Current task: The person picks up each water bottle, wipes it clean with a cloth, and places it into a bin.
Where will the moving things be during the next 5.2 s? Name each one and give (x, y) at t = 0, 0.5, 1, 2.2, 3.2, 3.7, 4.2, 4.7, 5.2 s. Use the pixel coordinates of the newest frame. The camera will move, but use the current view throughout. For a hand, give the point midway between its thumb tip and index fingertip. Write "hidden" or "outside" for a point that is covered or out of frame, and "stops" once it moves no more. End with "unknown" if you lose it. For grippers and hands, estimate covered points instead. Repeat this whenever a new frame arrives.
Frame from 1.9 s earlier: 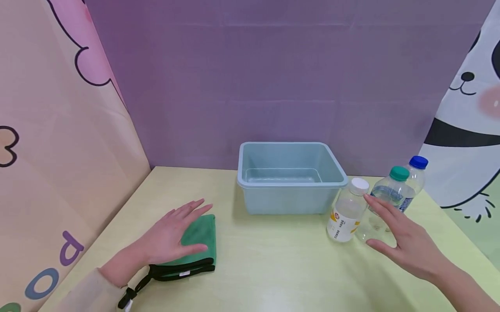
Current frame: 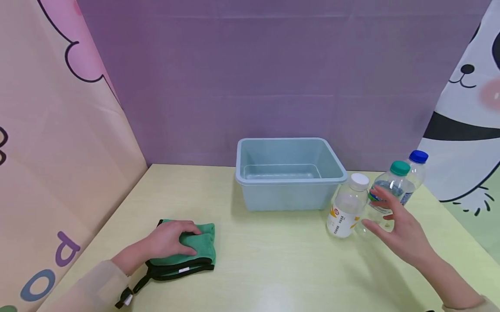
green cloth with black trim: (186, 248) (188, 252) (200, 250) (232, 235) (248, 224) (261, 223) (271, 221) (292, 220) (289, 232)
white-capped plastic bottle: (346, 207) (346, 207) (346, 207) (343, 205) (329, 216) (316, 225) stops
left hand: (195, 243) (196, 241) (207, 234) (230, 220) (242, 210) (254, 207) (267, 202) (286, 204) (287, 216)
right hand: (359, 203) (356, 202) (353, 199) (343, 192) (328, 203) (315, 211) stops

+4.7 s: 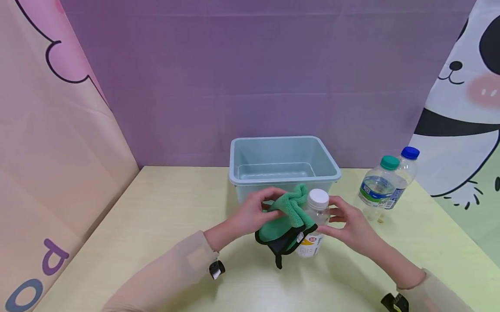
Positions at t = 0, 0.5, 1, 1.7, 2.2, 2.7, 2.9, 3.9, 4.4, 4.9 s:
green cloth with black trim: (286, 221) (284, 232) (282, 233) (286, 225) (278, 241) (287, 230) (289, 222) (279, 239) (289, 220) (286, 227)
left hand: (281, 204) (282, 216) (281, 216) (284, 209) (279, 226) (282, 213) (286, 204) (280, 222) (286, 202) (284, 210)

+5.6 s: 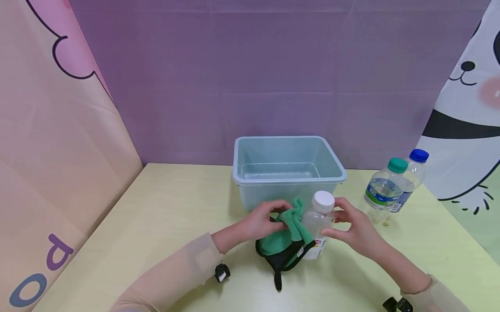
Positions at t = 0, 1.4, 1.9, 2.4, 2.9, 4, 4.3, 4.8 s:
green cloth with black trim: (285, 236) (265, 231) (258, 229) (257, 227) (262, 225) (279, 216) (287, 221) (279, 238)
left hand: (285, 219) (264, 212) (256, 211) (254, 209) (259, 207) (278, 199) (286, 204) (281, 222)

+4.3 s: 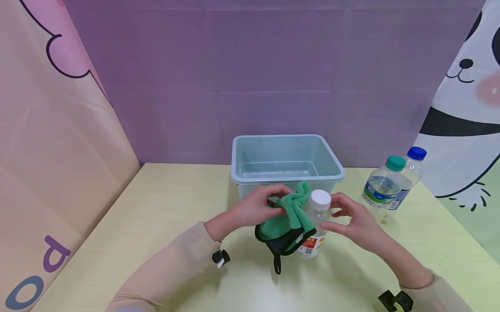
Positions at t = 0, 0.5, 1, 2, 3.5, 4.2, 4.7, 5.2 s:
green cloth with black trim: (285, 220) (277, 237) (284, 226) (277, 239) (278, 236) (286, 222) (289, 219) (281, 232)
left hand: (284, 203) (280, 221) (283, 209) (281, 222) (281, 219) (285, 204) (288, 200) (282, 216)

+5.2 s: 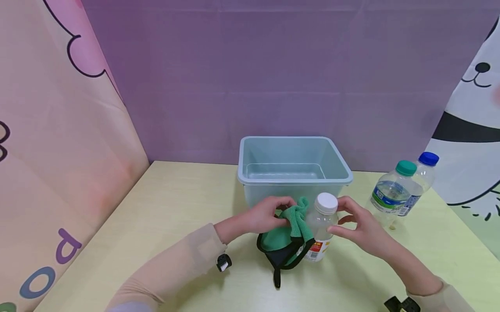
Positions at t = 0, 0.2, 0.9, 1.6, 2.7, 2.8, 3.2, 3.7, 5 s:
green cloth with black trim: (287, 234) (283, 239) (295, 220) (284, 239) (289, 228) (286, 235) (283, 239) (289, 227) (263, 228)
left hand: (287, 217) (286, 222) (294, 202) (286, 224) (290, 213) (288, 218) (287, 219) (287, 207) (264, 210)

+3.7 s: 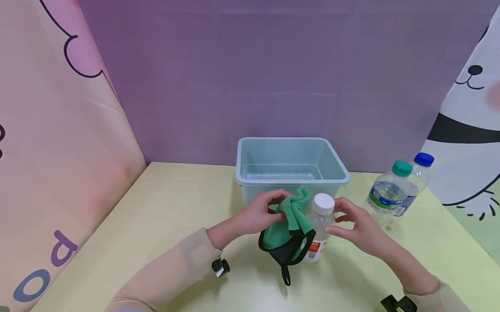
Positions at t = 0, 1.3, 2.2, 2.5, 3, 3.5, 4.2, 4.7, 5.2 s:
green cloth with black trim: (287, 228) (261, 229) (255, 227) (258, 226) (259, 226) (260, 224) (282, 221) (278, 238) (281, 229)
left hand: (285, 208) (261, 211) (254, 208) (257, 207) (257, 207) (258, 206) (283, 202) (278, 222) (282, 212)

